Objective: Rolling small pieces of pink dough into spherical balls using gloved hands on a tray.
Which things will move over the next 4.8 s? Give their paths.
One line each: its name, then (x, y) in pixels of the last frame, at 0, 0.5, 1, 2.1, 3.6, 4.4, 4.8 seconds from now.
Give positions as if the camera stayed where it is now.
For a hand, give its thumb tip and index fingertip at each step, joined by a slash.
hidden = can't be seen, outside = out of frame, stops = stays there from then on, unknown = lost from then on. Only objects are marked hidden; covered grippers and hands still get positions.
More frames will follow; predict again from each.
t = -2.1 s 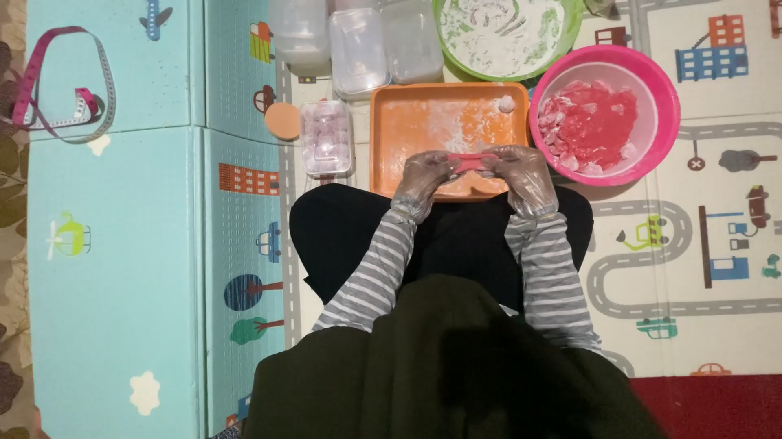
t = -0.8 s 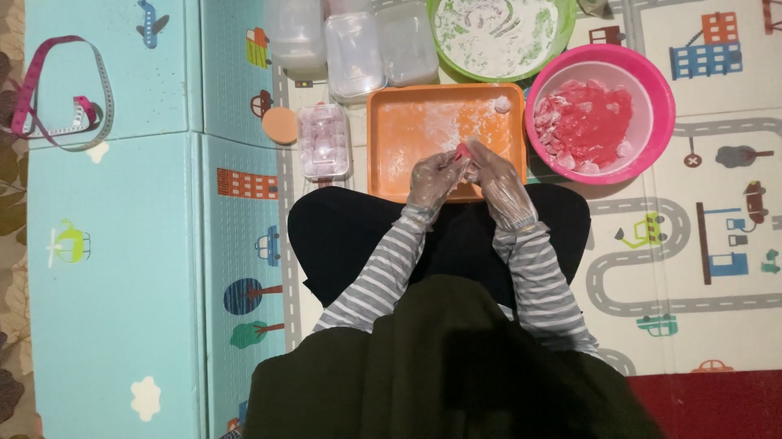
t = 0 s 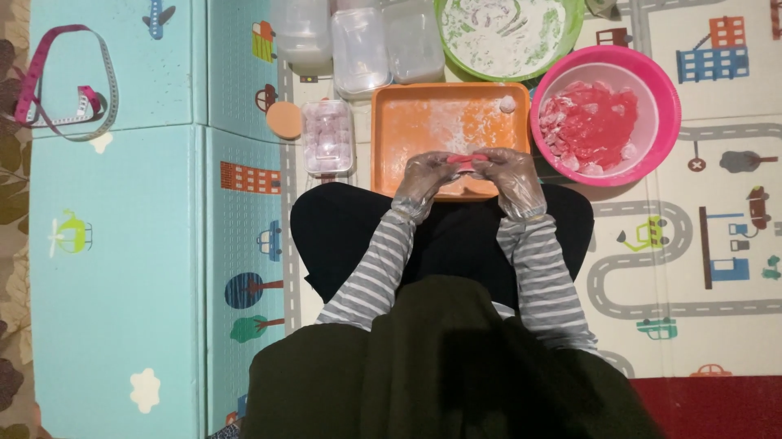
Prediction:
small piece of pink dough: (466, 160) (471, 160) (475, 160) (463, 162) (467, 159) (448, 175) (451, 170)
left hand: (462, 165)/(456, 152) (460, 165)/(452, 153) (458, 165)/(452, 155) (463, 164)/(456, 154) (466, 162)/(464, 156) (412, 134)/(470, 133) (414, 141)/(468, 136)
right hand: (467, 164)/(476, 148) (485, 164)/(493, 145) (492, 165)/(499, 143) (461, 167)/(470, 148) (463, 174)/(474, 146) (448, 189)/(447, 160) (449, 185)/(446, 159)

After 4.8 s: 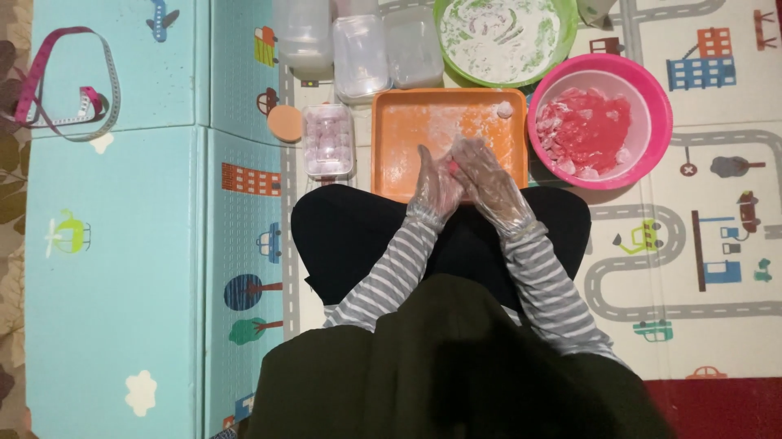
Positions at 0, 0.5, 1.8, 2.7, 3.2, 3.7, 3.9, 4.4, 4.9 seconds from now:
small piece of pink dough: (453, 167) (456, 177) (458, 179) (452, 186) (461, 170) (451, 186) (449, 180) (445, 163) (458, 150)
left hand: (417, 137)/(471, 133) (415, 140)/(469, 132) (400, 147)/(467, 139) (402, 152)/(467, 140) (400, 148)/(476, 142) (406, 156)/(469, 146) (404, 155)/(462, 149) (391, 138)/(452, 126) (396, 139)/(466, 124)
right hand: (451, 181)/(449, 156) (459, 189)/(464, 161) (456, 212)/(459, 179) (456, 228)/(453, 196) (466, 188)/(458, 161) (442, 232)/(439, 200) (430, 206)/(432, 169) (442, 203)/(446, 170) (459, 167)/(458, 136)

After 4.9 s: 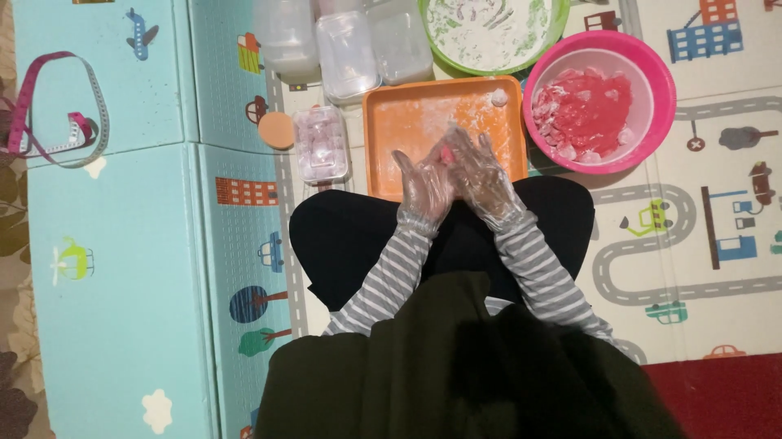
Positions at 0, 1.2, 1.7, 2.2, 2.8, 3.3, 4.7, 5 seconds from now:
small piece of pink dough: (447, 155) (444, 179) (442, 166) (434, 184) (453, 167) (450, 181) (455, 180) (457, 177)
left hand: (383, 149)/(454, 128) (382, 151)/(446, 130) (386, 133)/(461, 122) (389, 148)/(454, 127) stops
right hand: (450, 171)/(446, 140) (449, 207)/(446, 178) (436, 179)/(433, 151) (434, 227)/(431, 196) (457, 187)/(458, 156) (447, 220)/(452, 183) (458, 208)/(456, 168) (432, 240)/(428, 203)

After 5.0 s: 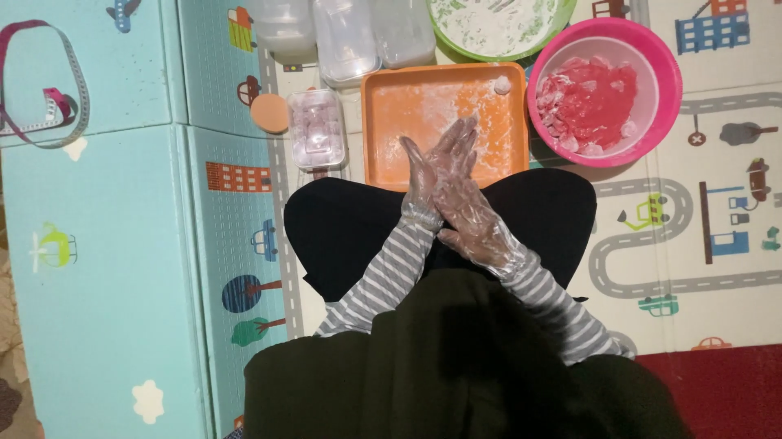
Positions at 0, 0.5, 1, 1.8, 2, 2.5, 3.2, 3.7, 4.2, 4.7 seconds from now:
small piece of pink dough: (461, 168) (465, 163) (444, 180) (452, 169) (440, 174) (445, 174) (451, 174) (454, 153) (476, 89) (497, 22)
left hand: (394, 137)/(462, 122) (394, 138)/(469, 120) (397, 140)/(464, 123) (386, 137)/(453, 116) (389, 139)/(459, 120) (406, 138)/(474, 125) (393, 136)/(462, 117) (411, 131)/(466, 121) (487, 89)/(478, 81) (502, 28)/(500, 18)
right hand: (434, 233)/(431, 195) (466, 183)/(469, 148) (448, 211)/(446, 169) (454, 212)/(460, 171) (440, 226)/(439, 183) (441, 198)/(436, 165) (466, 202)/(467, 170) (449, 166)/(454, 133) (514, 63)/(519, 50) outside

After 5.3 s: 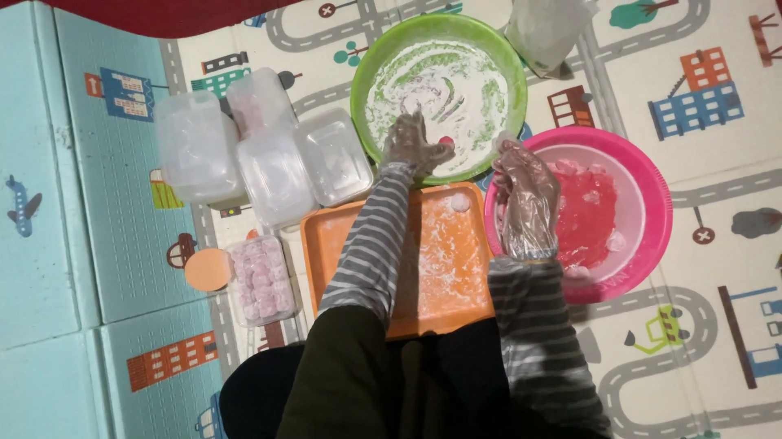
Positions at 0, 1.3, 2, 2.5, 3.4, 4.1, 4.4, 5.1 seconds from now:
small piece of pink dough: (446, 144) (439, 146) hidden hidden hidden (431, 152) (439, 157) (439, 187)
left hand: (451, 149)/(416, 112) (441, 144)/(425, 132) (439, 151)/(428, 148) (418, 163)/(416, 162) (396, 176)/(399, 167) (439, 154)/(428, 160) (442, 162)/(431, 155) (445, 188)/(437, 174)
right hand: (505, 155)/(509, 148) (494, 171)/(499, 160) (456, 159)/(460, 146) (444, 168)/(446, 154) (434, 166)/(438, 165) (483, 125)/(487, 113) (489, 116)/(491, 107) (560, 202)/(511, 124)

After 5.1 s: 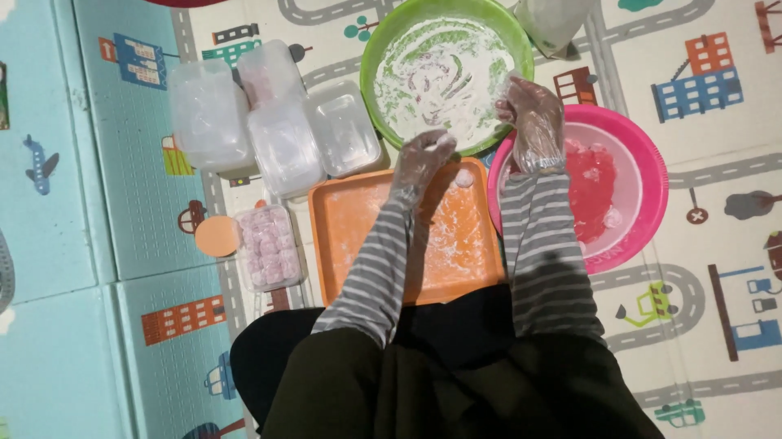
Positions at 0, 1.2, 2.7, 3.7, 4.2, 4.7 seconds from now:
small piece of pink dough: (447, 141) (464, 199) (464, 206) stops
left hand: (453, 143)/(445, 132) (467, 202)/(453, 197) (421, 169)/(427, 169) (403, 269)/(408, 248) (407, 275)/(402, 262) (427, 286)/(420, 272)
right hand: (562, 159)/(519, 79) (534, 226)/(534, 212) (475, 152)/(467, 149) (391, 270)/(398, 256) (498, 238)/(501, 223) (503, 229)/(497, 212)

